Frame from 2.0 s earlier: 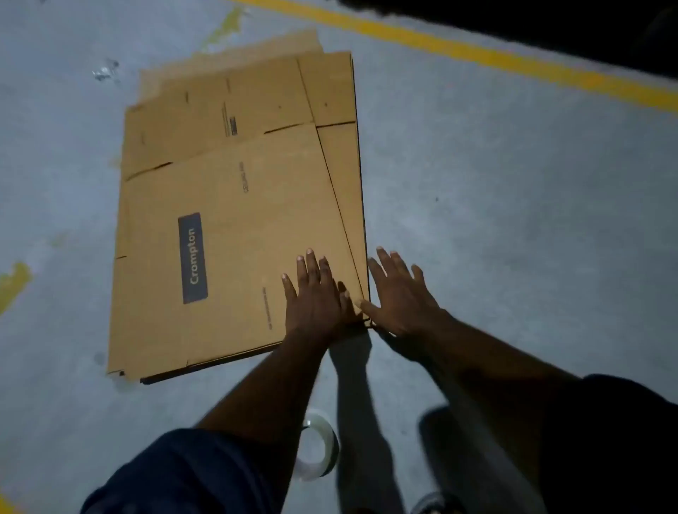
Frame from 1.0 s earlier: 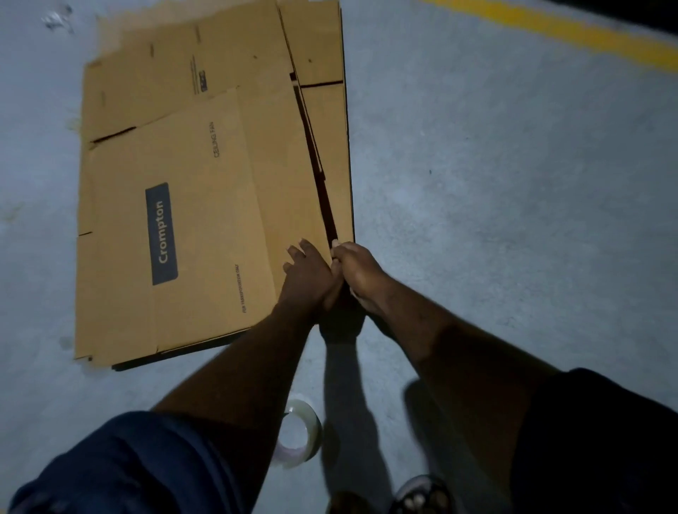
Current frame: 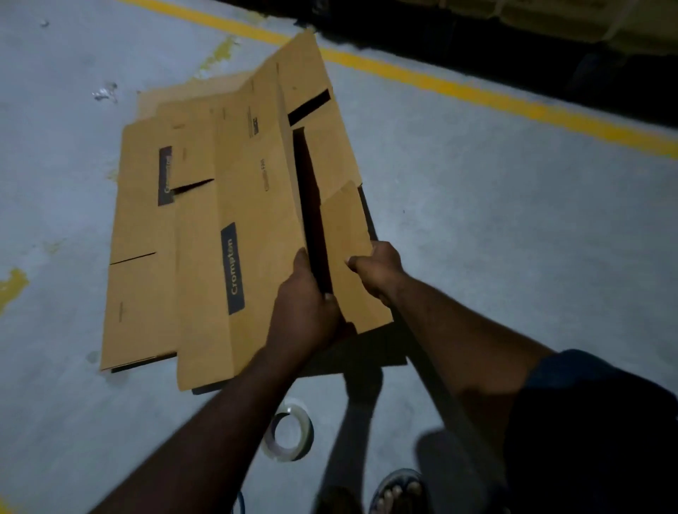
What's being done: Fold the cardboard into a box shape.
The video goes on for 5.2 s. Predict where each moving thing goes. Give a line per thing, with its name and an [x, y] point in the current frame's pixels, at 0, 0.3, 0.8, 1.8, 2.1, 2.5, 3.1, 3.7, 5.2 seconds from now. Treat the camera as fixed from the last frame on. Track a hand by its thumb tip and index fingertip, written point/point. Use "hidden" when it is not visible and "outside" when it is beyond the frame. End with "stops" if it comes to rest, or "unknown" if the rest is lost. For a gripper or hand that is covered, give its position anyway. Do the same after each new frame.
brown cardboard box: [273, 217] [347, 178] outside outside outside outside outside outside outside
left hand: [326, 292]/[310, 245] [394, 257]/[380, 228] [634, 244]/[591, 203] [579, 258]/[556, 200] [575, 250]/[576, 178] [603, 135]/[622, 72] [533, 419]/[463, 340] [421, 181]/[390, 162] [498, 275]/[478, 237]
right hand: [346, 256]/[359, 247] [430, 234]/[439, 228] outside outside outside outside outside outside outside

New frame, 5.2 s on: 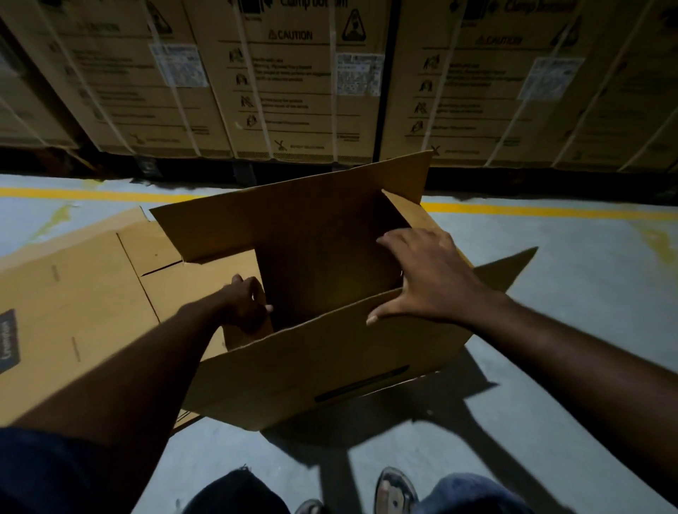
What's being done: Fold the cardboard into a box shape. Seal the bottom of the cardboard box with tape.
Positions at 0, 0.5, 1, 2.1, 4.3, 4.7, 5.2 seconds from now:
brown cardboard box: [334, 297] [321, 295] [335, 300] [323, 295] [270, 317] [312, 302] [348, 310]
roll of clear tape: hidden hidden hidden hidden outside [140, 294] [291, 255]
left hand: [266, 310]/[255, 293] [271, 275]/[257, 287] [295, 319]/[295, 299] [289, 309]/[265, 282] [184, 491]/[183, 504] [180, 305]/[181, 305] [313, 288]/[313, 285]
right hand: [365, 320]/[376, 242] [347, 250]/[371, 223] [371, 250]/[399, 249] [283, 221]/[292, 174] [207, 317]/[216, 292] [224, 282]/[225, 292] [328, 254]/[322, 266]

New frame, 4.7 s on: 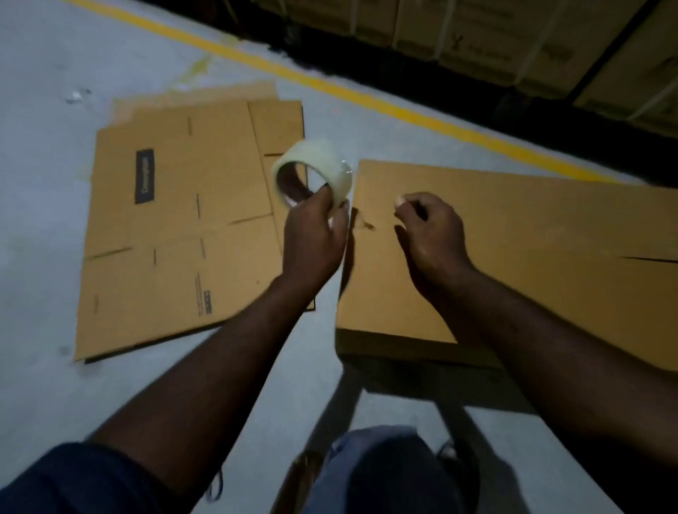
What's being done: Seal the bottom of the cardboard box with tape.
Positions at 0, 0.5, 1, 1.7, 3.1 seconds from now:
brown cardboard box: [519, 260] [552, 285] [552, 285] [552, 285] [559, 287]
roll of clear tape: [311, 177] [500, 188] [553, 213] [604, 250] [610, 266]
left hand: [349, 204]/[346, 205] [506, 240]/[506, 236] [572, 227]/[563, 199] outside/[611, 229] outside/[633, 238]
right hand: [408, 195]/[398, 207] [563, 205]/[534, 217] [569, 227]/[571, 236] outside outside

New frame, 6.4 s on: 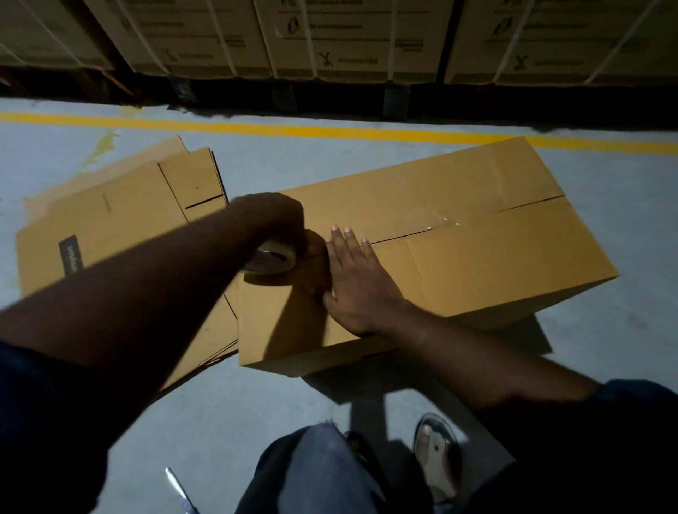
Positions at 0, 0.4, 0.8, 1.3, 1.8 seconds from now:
brown cardboard box: [424, 249] [412, 244] [403, 247] [370, 249] [376, 237]
roll of clear tape: hidden hidden hidden [202, 286] [229, 296]
right hand: [316, 284]/[330, 233] [311, 283]/[329, 235] [268, 293]/[285, 245] [225, 322]/[237, 256] [263, 322]/[259, 256]

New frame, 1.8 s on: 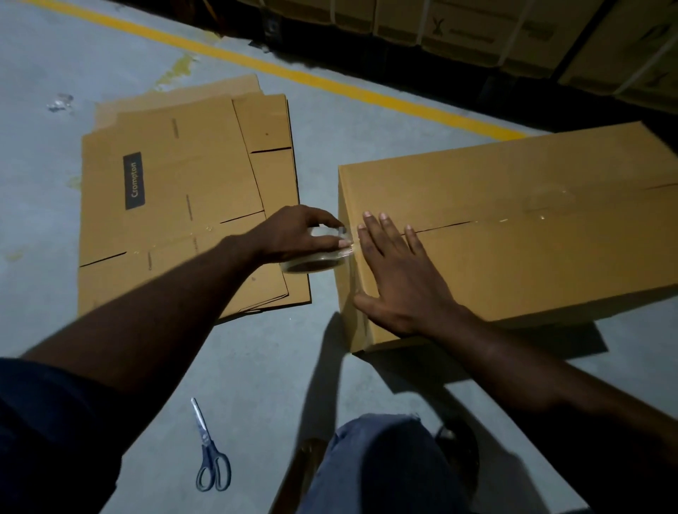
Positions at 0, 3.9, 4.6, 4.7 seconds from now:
brown cardboard box: [503, 233] [486, 253] stops
roll of clear tape: [316, 254] [284, 257] [251, 249] [252, 249]
blue-handled scissors: [209, 448] [306, 350] [320, 326] [323, 327]
left hand: [343, 241]/[340, 230] [311, 236]/[315, 238] [303, 224]/[292, 219] [302, 222]/[292, 218]
right hand: [352, 290]/[361, 222] [305, 371]/[314, 374] [298, 355]/[299, 371] [304, 358]/[303, 377]

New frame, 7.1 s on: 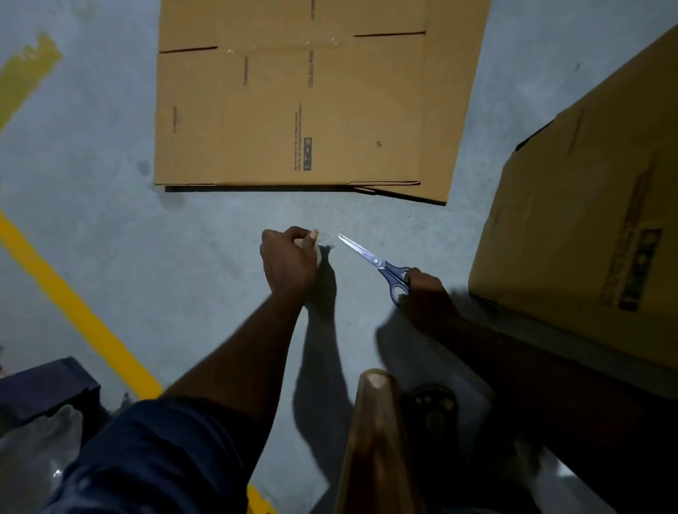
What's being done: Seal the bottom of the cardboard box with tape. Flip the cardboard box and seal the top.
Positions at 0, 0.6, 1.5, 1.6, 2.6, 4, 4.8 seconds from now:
brown cardboard box: [593, 207] [593, 207] [593, 207] [593, 207] [593, 207] outside outside
roll of clear tape: [297, 252] [311, 254] [320, 252] [320, 251] outside hidden hidden
left hand: [311, 231]/[305, 238] [348, 245]/[345, 246] [342, 243]/[346, 232] [344, 241]/[346, 232] [557, 145]/[531, 126] outside outside
right hand: [411, 308]/[408, 300] [426, 339]/[430, 328] [483, 382]/[488, 372] [486, 384]/[491, 377] unknown

